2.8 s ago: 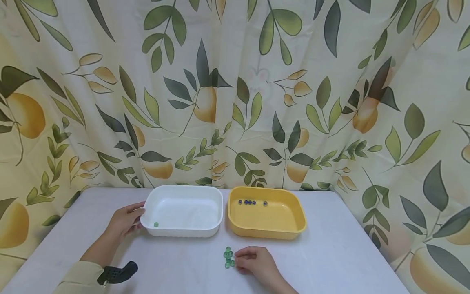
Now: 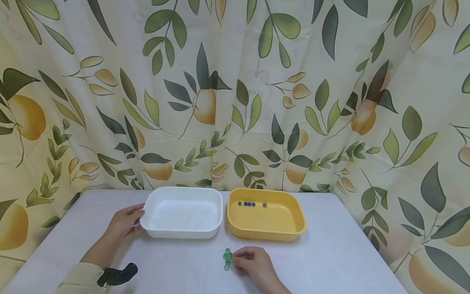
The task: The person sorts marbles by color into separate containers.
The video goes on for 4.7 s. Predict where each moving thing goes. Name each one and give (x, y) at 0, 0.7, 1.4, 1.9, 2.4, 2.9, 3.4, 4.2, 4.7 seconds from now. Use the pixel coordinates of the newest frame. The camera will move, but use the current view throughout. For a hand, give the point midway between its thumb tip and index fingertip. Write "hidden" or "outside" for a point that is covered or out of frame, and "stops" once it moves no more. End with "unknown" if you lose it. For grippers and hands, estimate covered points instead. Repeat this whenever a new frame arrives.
green glass marble: (232, 259) (225, 248) (214, 238) (210, 227) (206, 221) (204, 217) (203, 214) (188, 204) (188, 204)
right hand: (240, 258) (234, 246) (224, 233) (219, 221) (216, 216) (215, 213) (213, 209) (214, 208) (219, 209)

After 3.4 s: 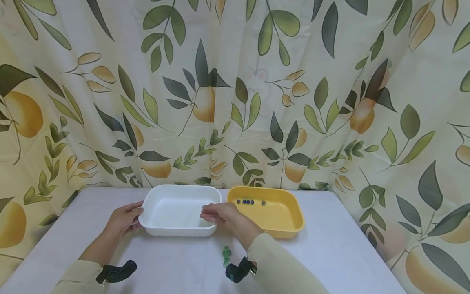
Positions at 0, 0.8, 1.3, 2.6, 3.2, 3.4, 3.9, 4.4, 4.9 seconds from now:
green glass marble: (202, 212) (185, 200) stops
right hand: (212, 207) (213, 206) (218, 207) (237, 233) (242, 243) (241, 245) (238, 247) stops

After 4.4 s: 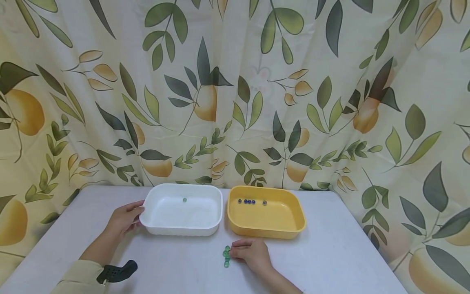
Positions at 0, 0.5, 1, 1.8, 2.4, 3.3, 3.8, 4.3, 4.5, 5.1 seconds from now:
green glass marble: (230, 252) (229, 253) (229, 253) (229, 253) (230, 252) (221, 246) (211, 235) (204, 221) (202, 218) (197, 214)
right hand: (238, 249) (238, 250) (238, 250) (239, 250) (240, 248) (230, 242) (221, 231) (214, 218) (212, 215) (208, 210)

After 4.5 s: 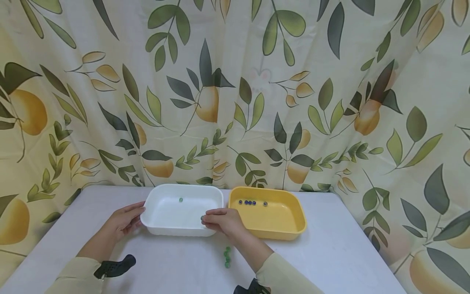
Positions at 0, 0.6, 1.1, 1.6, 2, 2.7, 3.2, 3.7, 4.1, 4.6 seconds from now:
green glass marble: (203, 219) (197, 215) (197, 214) (160, 205) stops
right hand: (213, 215) (209, 211) (210, 209) (212, 207) (212, 207) (211, 208) (218, 209) (232, 218) (238, 227) (240, 235)

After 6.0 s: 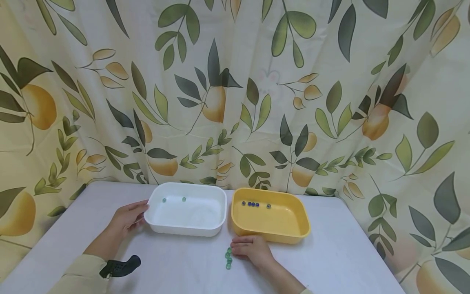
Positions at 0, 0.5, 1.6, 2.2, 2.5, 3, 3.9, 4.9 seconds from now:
green glass marble: (230, 250) (230, 250) (230, 250) (231, 249) (231, 249) (231, 247) (223, 243) (214, 233)
right hand: (240, 246) (238, 246) (239, 246) (239, 246) (240, 246) (239, 244) (233, 240) (223, 230)

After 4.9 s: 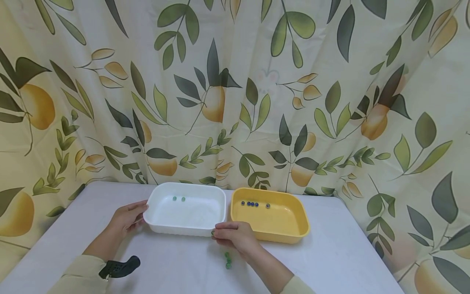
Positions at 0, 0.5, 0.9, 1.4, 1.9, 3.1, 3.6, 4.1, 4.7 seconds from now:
green glass marble: (214, 233) (211, 228) (209, 223) (207, 220) (206, 217) (203, 212) (203, 209) (203, 206) (185, 208)
right hand: (222, 230) (221, 224) (219, 220) (217, 217) (216, 214) (214, 209) (214, 206) stops

